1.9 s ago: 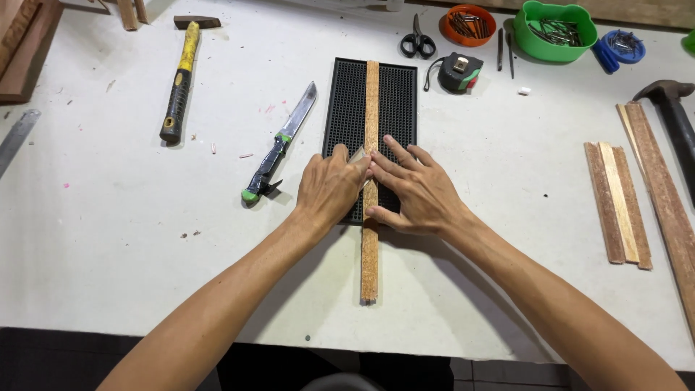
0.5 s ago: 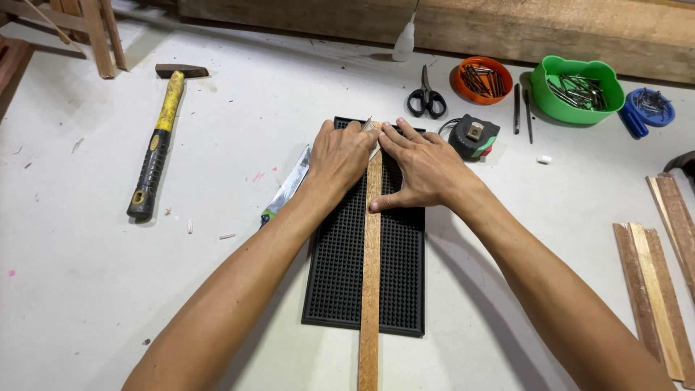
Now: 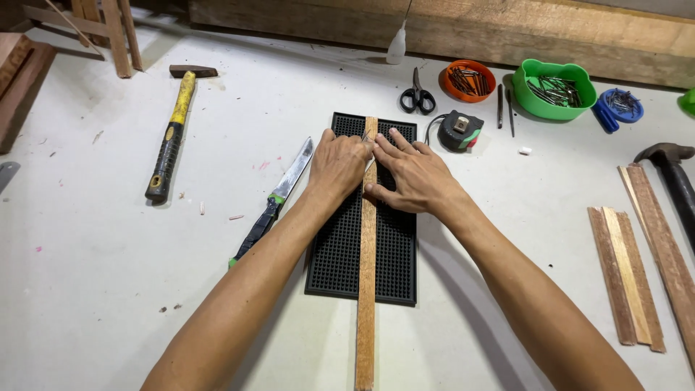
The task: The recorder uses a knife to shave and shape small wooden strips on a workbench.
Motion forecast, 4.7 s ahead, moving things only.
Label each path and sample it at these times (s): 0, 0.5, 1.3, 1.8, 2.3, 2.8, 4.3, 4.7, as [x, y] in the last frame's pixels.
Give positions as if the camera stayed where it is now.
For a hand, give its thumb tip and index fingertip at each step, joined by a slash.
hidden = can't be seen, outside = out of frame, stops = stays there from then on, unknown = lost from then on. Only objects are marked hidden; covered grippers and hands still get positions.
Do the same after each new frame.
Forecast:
folded piece of reddish sandpaper: [368, 147] [366, 215] [368, 176] [366, 120] [366, 158] [370, 217] [372, 173] [372, 228]
left hand: [362, 147]/[356, 163] [359, 220]/[361, 221] [361, 183]/[367, 172] [361, 122]/[359, 131] [362, 160]/[355, 176] [361, 222]/[362, 222] [366, 173]/[358, 190] [365, 229]/[359, 236]
right hand: [366, 189]/[376, 144] [366, 271]/[378, 207] [368, 217]/[382, 170] [364, 184]/[376, 117] [369, 192]/[376, 151] [374, 270]/[383, 216] [366, 226]/[381, 169] [367, 293]/[383, 222]

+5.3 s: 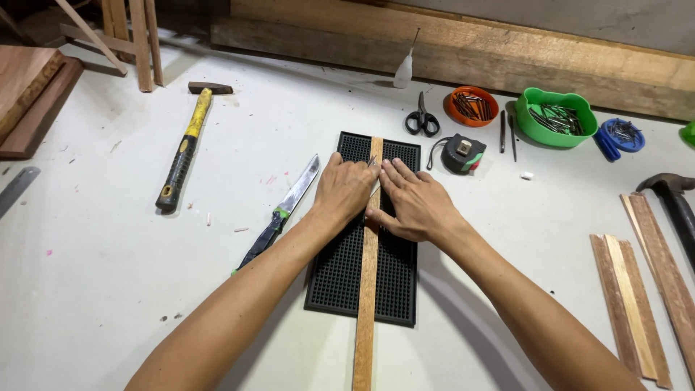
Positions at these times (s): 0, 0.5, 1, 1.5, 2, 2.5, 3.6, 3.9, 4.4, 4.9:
folded piece of reddish sandpaper: [374, 172] [373, 138] [376, 187] [370, 230] [369, 157] [369, 144] [371, 203] [371, 157] [372, 144] [373, 213]
left hand: [368, 174]/[367, 175] [368, 138]/[366, 152] [369, 185]/[363, 200] [365, 234]/[364, 233] [363, 162]/[364, 164] [364, 145]/[361, 158] [363, 208]/[368, 206] [365, 163]/[366, 165] [367, 148]/[371, 151] [369, 216]/[359, 230]
right hand: [369, 210]/[384, 167] [368, 207]/[384, 138] [370, 231]/[387, 179] [366, 289]/[383, 228] [364, 197]/[378, 153] [370, 188]/[380, 143] [375, 242]/[383, 198] [372, 190]/[382, 157] [366, 177]/[380, 144] [378, 244]/[382, 211]

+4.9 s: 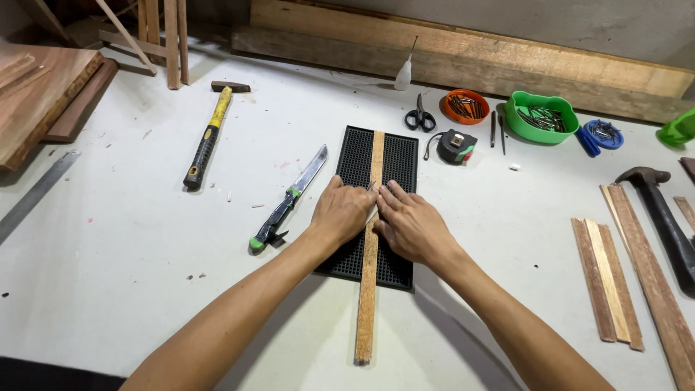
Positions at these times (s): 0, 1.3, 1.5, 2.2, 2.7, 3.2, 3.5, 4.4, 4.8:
folded piece of reddish sandpaper: [372, 194] [375, 129] [374, 146] [372, 209] [373, 140] [370, 132] [372, 167] [370, 177] [375, 127]
left hand: [369, 197]/[359, 210] [368, 133]/[366, 147] [367, 147]/[370, 157] [367, 215]/[367, 212] [367, 146]/[365, 157] [367, 139]/[363, 151] [365, 173]/[362, 184] [365, 183]/[367, 181] [372, 140]/[372, 140]
right hand: [377, 222]/[381, 194] [376, 166]/[384, 132] [377, 178]/[383, 147] [382, 245]/[385, 208] [379, 165]/[383, 140] [370, 175]/[380, 137] [374, 207]/[382, 166] [375, 214]/[382, 178] [378, 156]/[385, 130]

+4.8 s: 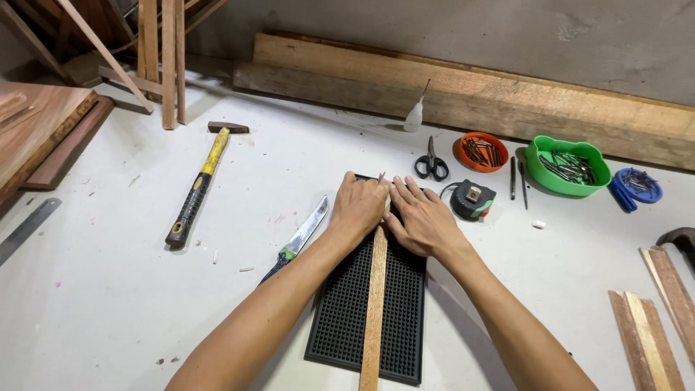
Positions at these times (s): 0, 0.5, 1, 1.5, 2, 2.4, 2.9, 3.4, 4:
long thin wooden strip: [376, 299] [376, 299] [376, 299] [376, 299] [376, 299] [376, 299] [380, 311] [367, 311] [378, 304]
folded piece of reddish sandpaper: [384, 187] [384, 225] [374, 298] [458, 329] [480, 336] [471, 331] [460, 325] stops
left hand: [381, 195]/[381, 193] [381, 224]/[378, 232] [368, 292]/[370, 292] [444, 320]/[450, 289] [477, 330]/[457, 322] [413, 308]/[395, 288] [390, 330]/[372, 314] [363, 319]/[360, 300] [374, 323]/[369, 310]
right hand: [388, 214]/[396, 183] [390, 251]/[396, 216] [385, 329]/[390, 280] [457, 346]/[465, 288] [477, 353]/[489, 309] [422, 319]/[427, 276] [413, 321]/[391, 281] [398, 319]/[380, 284] [399, 314]/[396, 273]

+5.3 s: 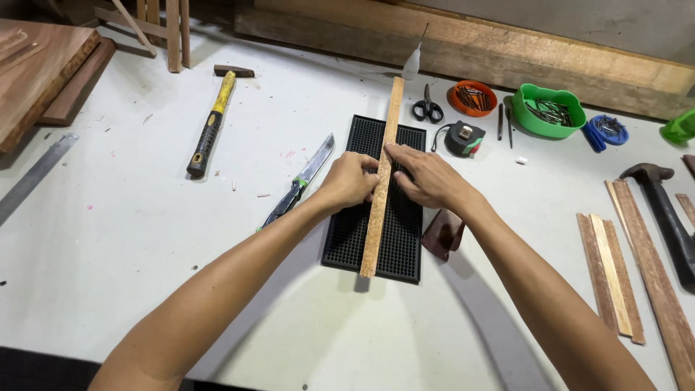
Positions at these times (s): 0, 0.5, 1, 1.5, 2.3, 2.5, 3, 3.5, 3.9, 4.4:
long thin wooden strip: [383, 176] [388, 155] stops
folded piece of reddish sandpaper: [443, 234] [443, 234] [443, 234] [443, 234] [457, 238] [466, 238] [462, 219] [370, 220] [370, 215] [381, 175]
left hand: [377, 178]/[380, 168] [387, 157]/[382, 150] [387, 180]/[378, 165] [386, 181]/[382, 164] [465, 268]/[439, 231] [455, 247]/[456, 238] [449, 216]/[441, 195] [371, 213]/[363, 208] [378, 217]/[364, 211] [382, 169]/[374, 169]
right hand: [399, 174]/[388, 143] [392, 156]/[391, 128] [387, 159]/[389, 131] [383, 163]/[388, 138] [481, 227]/[458, 200] [473, 234]/[461, 218] [479, 209]/[470, 174] [397, 218]/[386, 199] [390, 210]/[383, 188] [371, 218]/[383, 157]

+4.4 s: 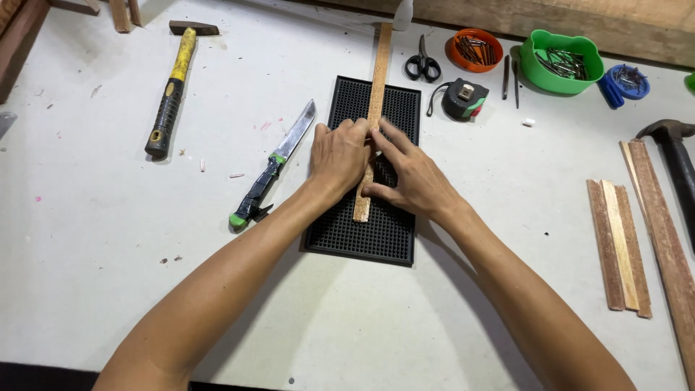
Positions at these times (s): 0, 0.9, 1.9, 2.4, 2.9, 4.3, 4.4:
folded piece of reddish sandpaper: [371, 150] [370, 184] [368, 172] [367, 187] [375, 112] [365, 196] [366, 192]
left hand: [374, 141]/[365, 140] [377, 186]/[362, 182] [374, 173]/[356, 172] [371, 185]/[355, 185] [379, 108]/[363, 108] [369, 194]/[355, 191] [370, 191]/[355, 190]
right hand: [362, 197]/[374, 127] [383, 190]/[376, 141] [383, 204]/[380, 171] [370, 225]/[376, 196] [368, 162]/[387, 116] [362, 262]/[378, 197] [361, 253]/[379, 193]

